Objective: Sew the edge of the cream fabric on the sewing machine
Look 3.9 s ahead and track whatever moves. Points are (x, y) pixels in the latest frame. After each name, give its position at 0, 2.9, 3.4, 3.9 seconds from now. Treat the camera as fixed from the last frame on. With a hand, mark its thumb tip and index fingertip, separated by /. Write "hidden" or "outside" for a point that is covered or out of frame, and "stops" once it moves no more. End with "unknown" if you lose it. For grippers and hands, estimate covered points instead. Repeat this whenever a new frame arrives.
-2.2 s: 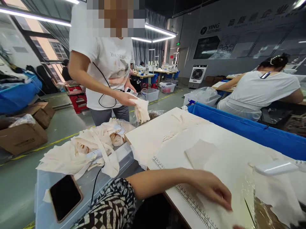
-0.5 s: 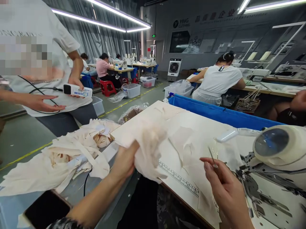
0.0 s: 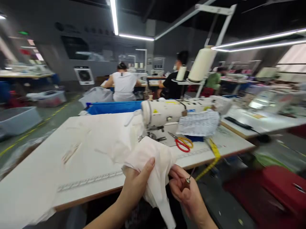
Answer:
wooden-handled awl: (188, 181) hidden hidden (156, 173)
sheer cream fabric piece: (118, 149) (118, 149) (118, 149) (125, 155)
right hand: (185, 186)/(165, 164) (239, 105)/(241, 105) unknown

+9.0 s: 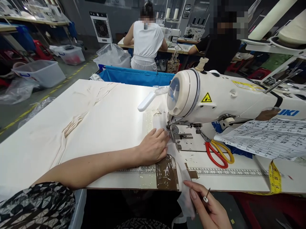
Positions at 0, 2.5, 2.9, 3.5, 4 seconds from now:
wooden-handled awl: (206, 198) hidden hidden (185, 182) (178, 148)
sheer cream fabric piece: (179, 163) (176, 167) (177, 170) (175, 163) (169, 155)
left hand: (169, 148)/(169, 138) (166, 147)/(169, 136) (166, 133)/(166, 134) (167, 132)/(165, 134) (169, 132)/(167, 133)

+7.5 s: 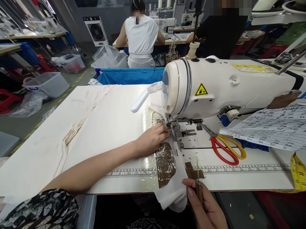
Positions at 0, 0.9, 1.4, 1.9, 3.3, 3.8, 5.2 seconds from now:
wooden-handled awl: (199, 186) (188, 161) (183, 154) (176, 153) (175, 142) (176, 142) (182, 168)
sheer cream fabric piece: (177, 177) (171, 167) (168, 167) (163, 161) (164, 147) (164, 147) (166, 164)
left hand: (163, 135)/(172, 136) (162, 134)/(170, 133) (163, 135)/(169, 133) (167, 136)/(166, 135) (165, 128)/(167, 129) (165, 127)/(166, 129) (166, 133)/(168, 134)
right hand: (190, 185)/(183, 179) (181, 164)/(176, 158) (178, 154)/(173, 151) (171, 156)/(163, 149) (181, 148)/(175, 142) (182, 147)/(176, 141) (185, 172)/(179, 165)

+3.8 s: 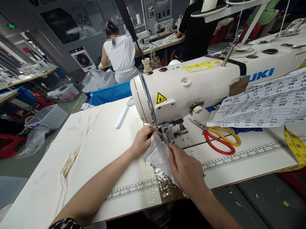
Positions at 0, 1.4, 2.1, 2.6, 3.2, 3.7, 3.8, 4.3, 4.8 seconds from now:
wooden-handled awl: (168, 146) (178, 172) (186, 188) (181, 177) (174, 169) (167, 156) (168, 155) (174, 165) (194, 167)
sheer cream fabric piece: (158, 155) (163, 172) (171, 178) (171, 174) (167, 165) (162, 160) (162, 159) (165, 159) (156, 139)
left hand: (156, 134)/(158, 135) (157, 140)/(161, 140) (158, 149)/(164, 139) (162, 154)/(164, 140) (164, 159)/(165, 143) (159, 149)/(162, 139) (157, 146)/(160, 138) (165, 156)/(165, 143) (165, 157)/(164, 143)
right hand: (173, 150)/(168, 145) (180, 176)/(175, 169) (192, 196)/(183, 183) (188, 186)/(180, 174) (180, 174)/(172, 167) (173, 161)/(168, 158) (172, 162)/(167, 158) (178, 171)/(173, 165) (190, 172)/(185, 166)

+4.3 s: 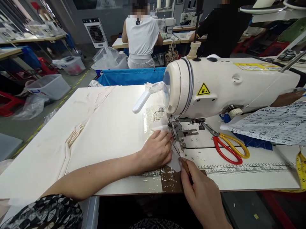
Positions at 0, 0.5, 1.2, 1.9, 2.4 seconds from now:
wooden-handled awl: (182, 161) (202, 167) (203, 167) (177, 157) (173, 145)
sheer cream fabric piece: (173, 154) (166, 132) (161, 124) (159, 118) (159, 118)
left hand: (173, 151)/(173, 139) (172, 151)/(173, 139) (172, 153)/(173, 139) (168, 144)/(170, 135) (168, 143)/(170, 134)
right hand: (187, 167)/(180, 161) (197, 171)/(191, 164) (197, 171)/(192, 163) (175, 158)/(171, 153) (174, 154)/(171, 147)

